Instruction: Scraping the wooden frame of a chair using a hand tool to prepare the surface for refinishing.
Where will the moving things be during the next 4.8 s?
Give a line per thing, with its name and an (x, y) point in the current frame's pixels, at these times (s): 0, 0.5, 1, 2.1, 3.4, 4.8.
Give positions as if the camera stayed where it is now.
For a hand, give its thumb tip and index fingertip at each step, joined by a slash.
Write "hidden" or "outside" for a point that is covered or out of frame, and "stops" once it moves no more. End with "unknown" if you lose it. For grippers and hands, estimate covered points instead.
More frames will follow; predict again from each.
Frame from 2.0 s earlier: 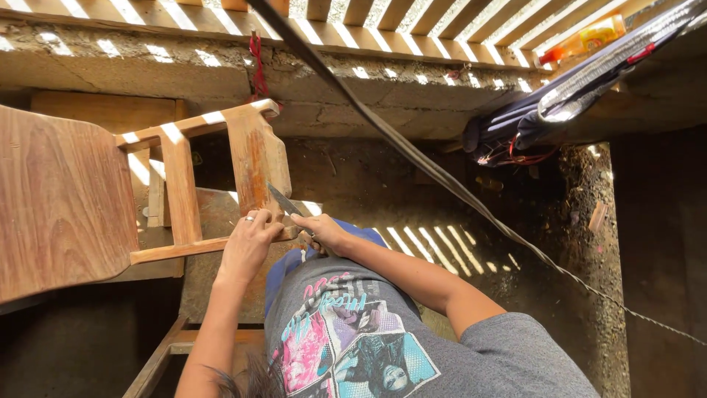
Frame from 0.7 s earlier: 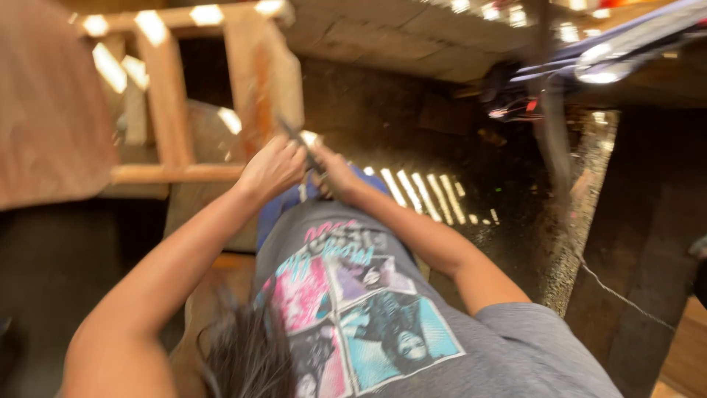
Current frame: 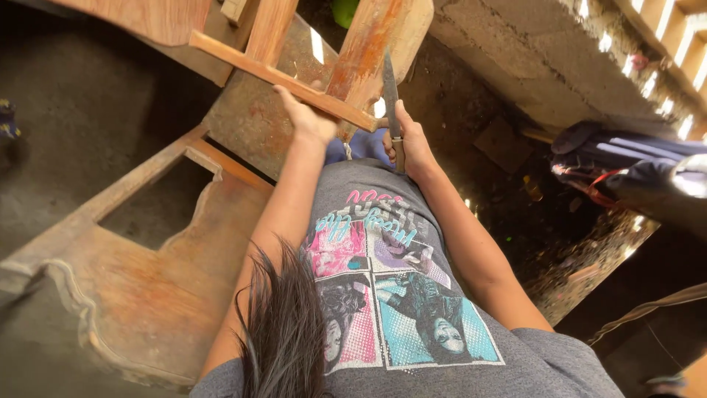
light wooden chair with slatted back: (274, 20) (257, 18) (264, 15) (272, 18) stops
knife with wooden handle: (393, 115) (457, 23) outside (431, 7) (417, 19) (415, 17)
left hand: (272, 89)/(309, 83) (299, 94)/(325, 89) (301, 109)/(319, 102) (327, 88)/(330, 110) (325, 102)/(329, 122) (322, 104)/(329, 122)
right hand: (403, 103)/(376, 131) (475, 1)/(448, 19) outside outside outside/(389, 7) (374, 11)/(388, 16)

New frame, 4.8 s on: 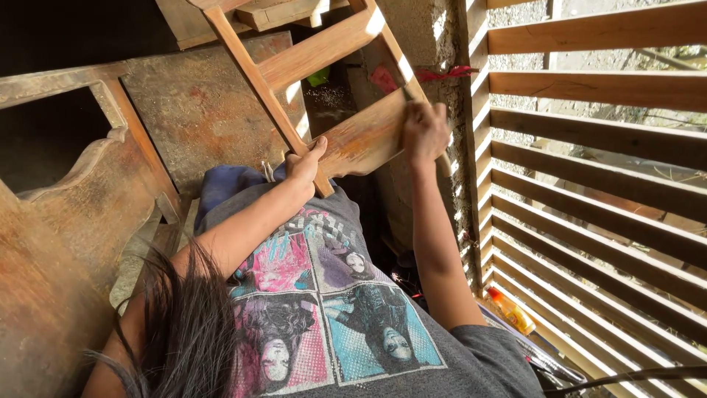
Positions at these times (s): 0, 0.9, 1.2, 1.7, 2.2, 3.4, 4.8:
light wooden chair with slatted back: (316, 50) (312, 48) (312, 47) (312, 48) (315, 46) (314, 44) (319, 29)
knife with wooden handle: (428, 128) (413, 138) (410, 140) (433, 136) (425, 135) (427, 129) (436, 141)
left hand: (328, 138)/(312, 154) (324, 137)/(308, 153) (325, 137)/(309, 152) (326, 134)/(306, 150) (324, 135)/(306, 150) (325, 132)/(307, 150) (311, 124)/(303, 141)
right hand: (405, 105)/(410, 114) (391, 116)/(396, 123) (391, 116)/(393, 118) (413, 108)/(415, 114) (406, 113)/(408, 120) (412, 103)/(412, 111) (427, 108)/(425, 120)

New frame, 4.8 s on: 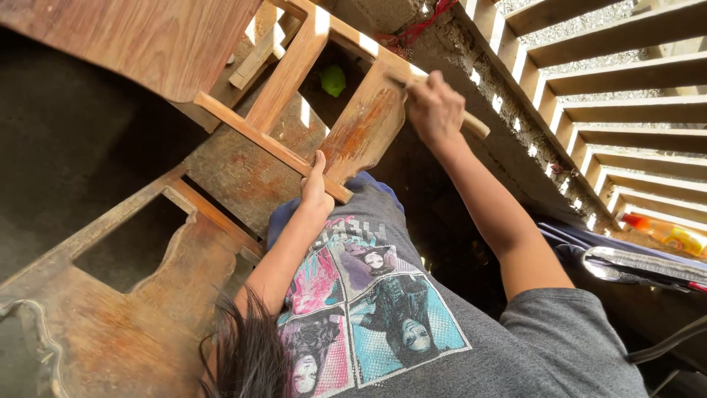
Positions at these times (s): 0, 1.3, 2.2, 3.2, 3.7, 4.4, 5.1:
light wooden chair with slatted back: (287, 75) (278, 77) (270, 77) (279, 78) (270, 85) (266, 85) (270, 77)
knife with wooden handle: (437, 105) (424, 103) (420, 130) (432, 110) (419, 118) (424, 110) (400, 138)
left hand: (317, 153)/(325, 167) (310, 154)/(317, 166) (313, 154)/(309, 168) (315, 151)/(324, 153) (310, 147)/(314, 160) (305, 145)/(310, 164) (314, 147)/(316, 160)
right hand: (410, 81)/(416, 92) (417, 99)/(419, 100) (399, 114)/(408, 123) (405, 91)/(414, 89) (389, 103)/(389, 110) (398, 94)/(398, 103) (402, 107)/(393, 120)

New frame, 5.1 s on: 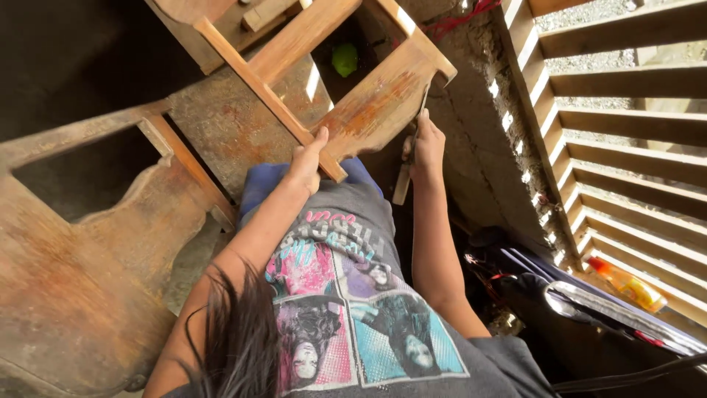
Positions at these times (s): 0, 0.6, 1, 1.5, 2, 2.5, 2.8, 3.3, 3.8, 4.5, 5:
light wooden chair with slatted back: (303, 35) (303, 33) (311, 35) (310, 44) (320, 40) (316, 19) (317, 25) (314, 27) (308, 23) (315, 15) (310, 44)
knife with wooden handle: (413, 142) (421, 115) (421, 120) (421, 115) (421, 112) (432, 93) (421, 106) (402, 117) (395, 124) (398, 128) (427, 130)
left hand: (328, 123)/(321, 138) (341, 123)/(341, 137) (340, 134)/(333, 151) (271, 60)/(251, 78) (279, 67)/(251, 69) (264, 40)/(245, 64) (259, 35)/(237, 50) (309, 29)/(290, 42) (301, 17)/(291, 47) (313, 32)/(285, 54) (309, 53)/(293, 72)
right hand: (426, 112)/(412, 122) (400, 84)/(413, 90) (401, 89)/(413, 95) (410, 79)/(413, 96) (413, 75)/(417, 95) (420, 62)/(420, 77) (413, 72)/(414, 85) (397, 84)/(394, 102) (389, 88)/(390, 103) (384, 92)/(391, 97) (416, 89)/(424, 101)

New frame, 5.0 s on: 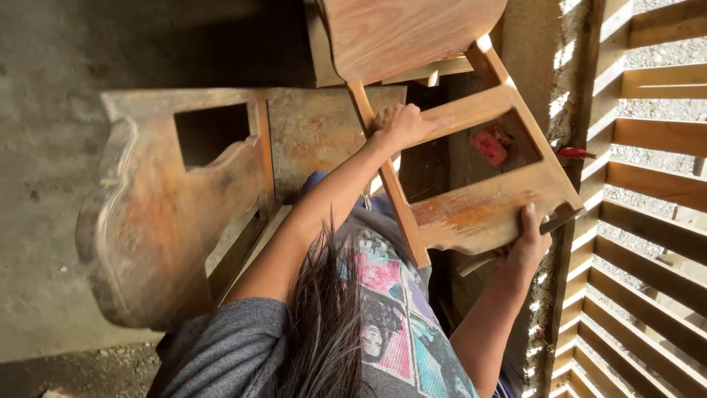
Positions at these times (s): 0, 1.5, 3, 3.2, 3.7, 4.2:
light wooden chair with slatted back: (453, 113) (478, 117) (468, 122) stops
knife with wooden handle: (521, 239) (598, 238) (585, 262) (570, 259) (568, 249) (574, 243)
left hand: (451, 121)/(416, 123) (428, 151)/(426, 162) (420, 154)/(414, 172) (420, 152)/(414, 170) stops
right hand: (532, 200)/(529, 211) (585, 192)/(574, 209) (560, 229)/(559, 231) (558, 226)/(552, 228) (555, 221)/(549, 215) (556, 210)/(548, 210)

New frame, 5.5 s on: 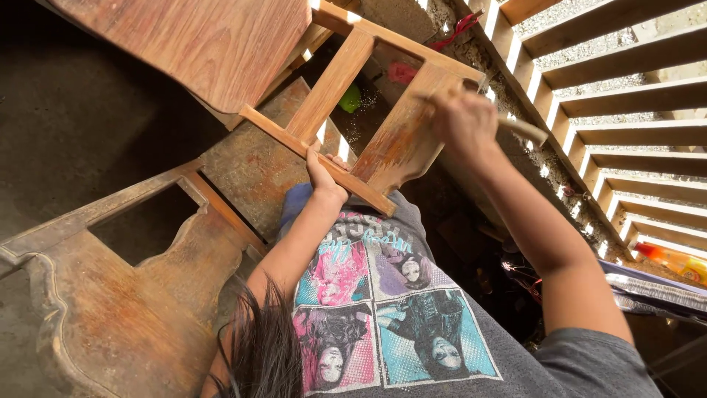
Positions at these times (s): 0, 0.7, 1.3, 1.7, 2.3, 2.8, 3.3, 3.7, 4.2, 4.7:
light wooden chair with slatted back: (328, 86) (323, 91) (320, 94) (323, 93) (326, 88) (324, 91) (324, 89) (337, 80) (341, 75) (343, 83)
knife with wooden handle: (481, 116) (456, 114) (491, 110) (462, 158) (469, 167) (439, 181) (450, 130) (348, 148) (346, 156) (308, 171)
left hand: (314, 140)/(325, 156) (313, 144)/(320, 159) (309, 144)/(319, 163) (310, 143)/(319, 162) (313, 140)/(322, 160) (309, 144)/(319, 164) (311, 147)/(315, 155) (311, 130)/(299, 135) (335, 137)/(343, 147) (290, 148)/(297, 153)
right hand: (433, 109)/(434, 111) (416, 112)/(421, 113) (522, 55)/(508, 49) (485, 128)/(472, 136) (441, 158)/(439, 145) (403, 177)/(409, 183) (441, 119)/(438, 118) (346, 131)/(351, 135) (359, 138)/(355, 134) (469, 116)/(439, 108)

